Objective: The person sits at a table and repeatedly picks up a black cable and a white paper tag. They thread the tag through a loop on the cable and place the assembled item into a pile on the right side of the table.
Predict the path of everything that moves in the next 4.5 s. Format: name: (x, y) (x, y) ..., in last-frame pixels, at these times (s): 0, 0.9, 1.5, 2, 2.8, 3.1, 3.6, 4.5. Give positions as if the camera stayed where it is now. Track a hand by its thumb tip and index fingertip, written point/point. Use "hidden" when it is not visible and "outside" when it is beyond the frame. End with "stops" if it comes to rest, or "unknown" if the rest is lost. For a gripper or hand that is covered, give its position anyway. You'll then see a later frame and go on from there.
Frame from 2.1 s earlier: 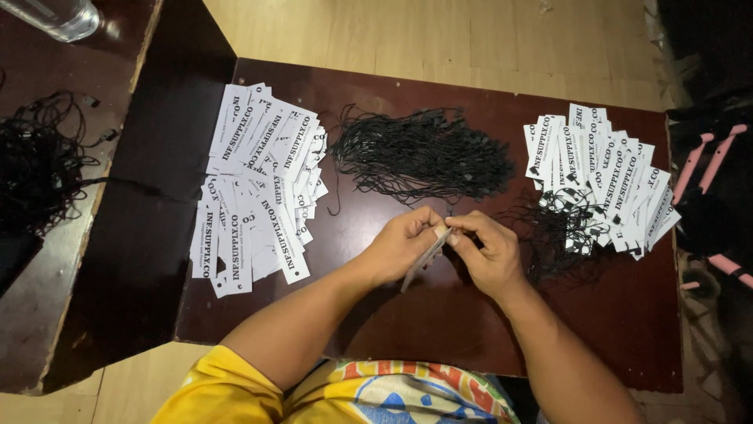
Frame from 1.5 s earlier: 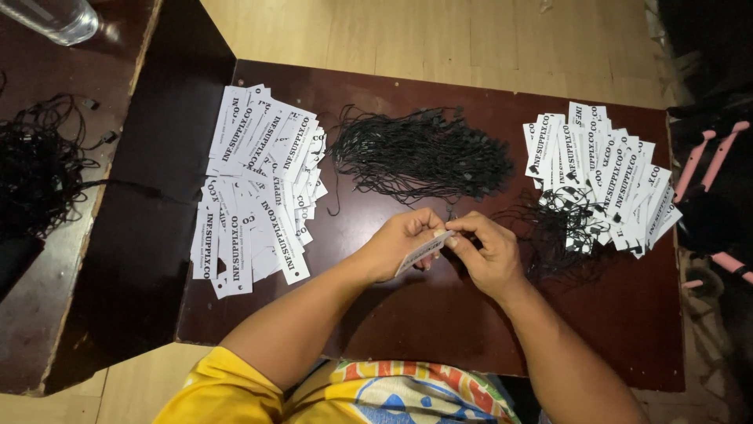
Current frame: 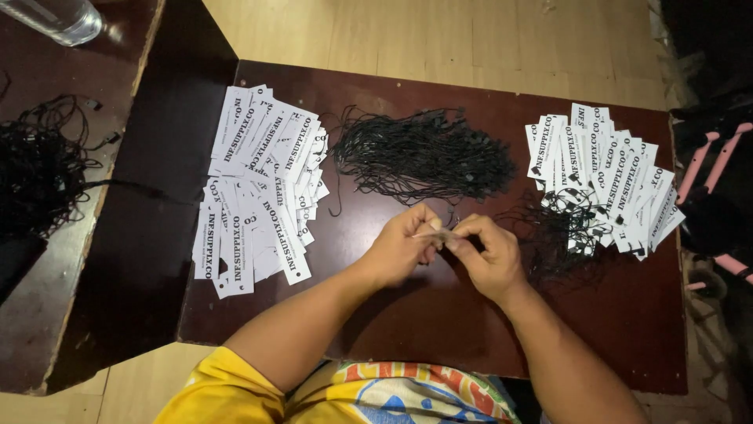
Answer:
white paper tag: (433, 237) (480, 194) (509, 176) (646, 168) (624, 177) stops
black loop cable: (451, 224) (443, 226) (497, 226) (606, 233) hidden hidden hidden hidden
black loop cable: hidden hidden (446, 212) (446, 212) (446, 212) (447, 209) (445, 225) (455, 189)
left hand: (439, 225)/(440, 234) (422, 216)/(411, 208) (431, 232)/(421, 232) (427, 216)/(433, 211) (422, 200)/(426, 193) (429, 210)/(436, 202) (436, 225)/(441, 214) (395, 179)/(395, 179)
right hand: (450, 237)/(453, 237) (474, 218)/(480, 218) (510, 204)/(510, 211) (646, 204)/(657, 193) (513, 204)/(511, 201) (463, 217)/(459, 208) (454, 221)/(463, 221) (521, 196)/(515, 194)

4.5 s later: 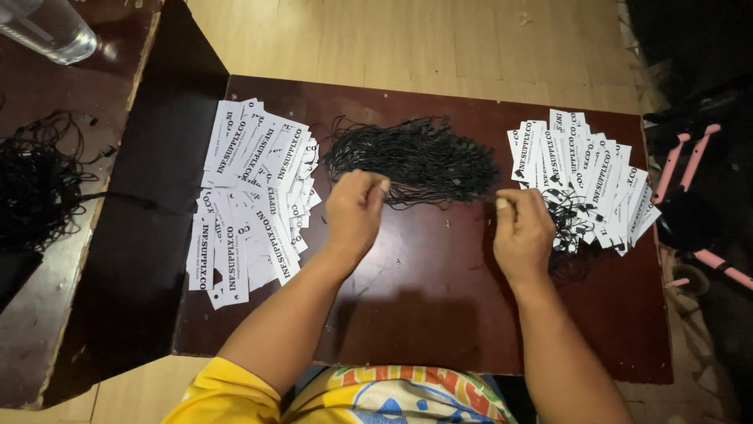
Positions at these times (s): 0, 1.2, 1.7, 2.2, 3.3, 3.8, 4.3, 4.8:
white paper tag: (288, 157) (288, 157) (288, 157) (266, 157) (356, 199) (380, 205) (406, 236) (411, 241)
black loop cable: (444, 193) (432, 231) (426, 226) (423, 247) (389, 223) (396, 220) (431, 217) (434, 221)
left hand: (385, 186)/(385, 186) (428, 237)/(439, 217) (417, 217)/(420, 204) (304, 170)/(279, 167) (350, 182)/(348, 180) (372, 190)/(378, 166) (416, 207)/(423, 197) (424, 217)/(430, 208)
right hand: (506, 198)/(500, 196) (431, 239)/(433, 234) (434, 235)/(432, 237) (431, 242)/(430, 245) (393, 219)/(390, 220) (392, 221)/(394, 220) (438, 213)/(435, 217) (437, 215)/(436, 219)

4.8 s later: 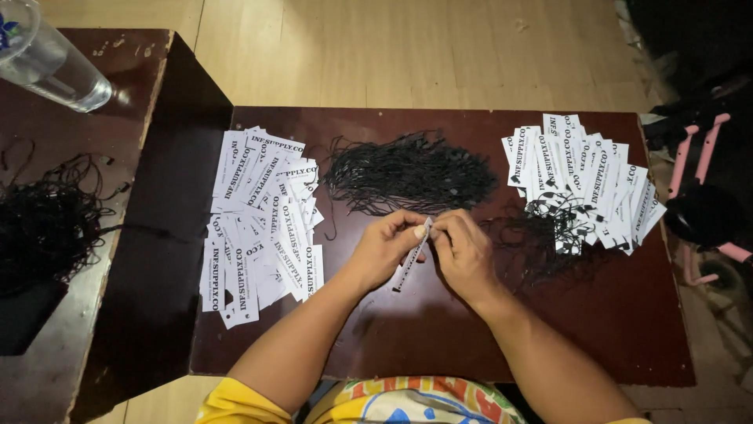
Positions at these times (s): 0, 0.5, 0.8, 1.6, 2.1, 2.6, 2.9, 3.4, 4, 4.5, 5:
white paper tag: (412, 254) (409, 262) (407, 266) (418, 270) (422, 271) (425, 272) (428, 270) (429, 269) (422, 270) stops
left hand: (423, 230)/(429, 220) (421, 233)/(427, 232) (421, 234)/(425, 236) (416, 235)/(421, 235) stops

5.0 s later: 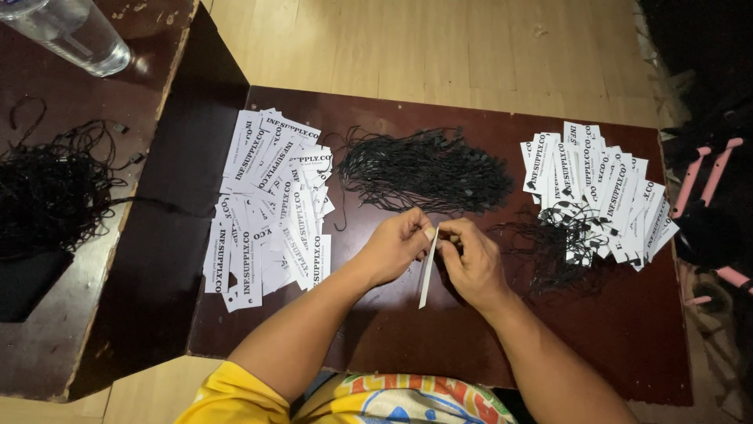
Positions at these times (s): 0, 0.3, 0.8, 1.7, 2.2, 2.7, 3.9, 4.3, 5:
white paper tag: (428, 267) (428, 268) (411, 264) (416, 261) (417, 243) (418, 229) (440, 201) (452, 195) (520, 171)
black loop cable: (437, 232) (435, 229) (431, 229) (434, 232) (429, 228) (423, 243) (424, 225) (449, 242) (497, 223)
left hand: (431, 234)/(431, 237) (429, 234)/(430, 236) (431, 229)/(432, 234) (427, 229)/(427, 233) (417, 212)/(419, 218) (403, 200)/(398, 203) (395, 196)/(391, 201) (400, 198)/(395, 205) (456, 268)/(445, 273)
right hand: (443, 239)/(441, 227) (443, 240)/(437, 219) (430, 246)/(429, 217) (443, 242)/(439, 230) (439, 239)/(440, 240) (438, 241)/(444, 244) (454, 227)/(455, 231) (461, 223)/(459, 227) (508, 202)/(510, 205)

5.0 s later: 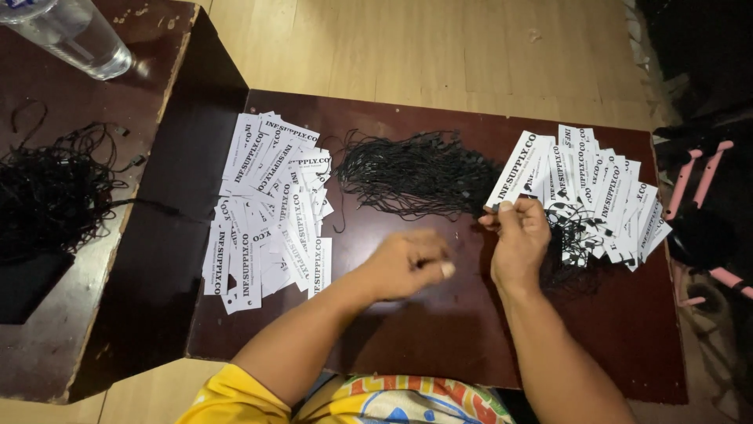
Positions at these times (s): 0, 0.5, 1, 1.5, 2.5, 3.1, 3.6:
white paper tag: (516, 172) (512, 174) (626, 190) (639, 213) stops
black loop cable: (494, 224) (490, 228) (586, 244) hidden hidden hidden hidden
left hand: (454, 267)/(443, 273) (433, 234)/(428, 233) (428, 236)/(427, 237) (427, 237)/(427, 235) (429, 236)/(428, 231) (430, 233)/(427, 230) (433, 245)/(431, 236)
right hand: (505, 203)/(507, 206) (497, 210)/(501, 210) (615, 226)/(632, 218) (619, 224)/(635, 217) (469, 230)/(461, 217) (467, 233)/(456, 224) (466, 233)/(475, 237)

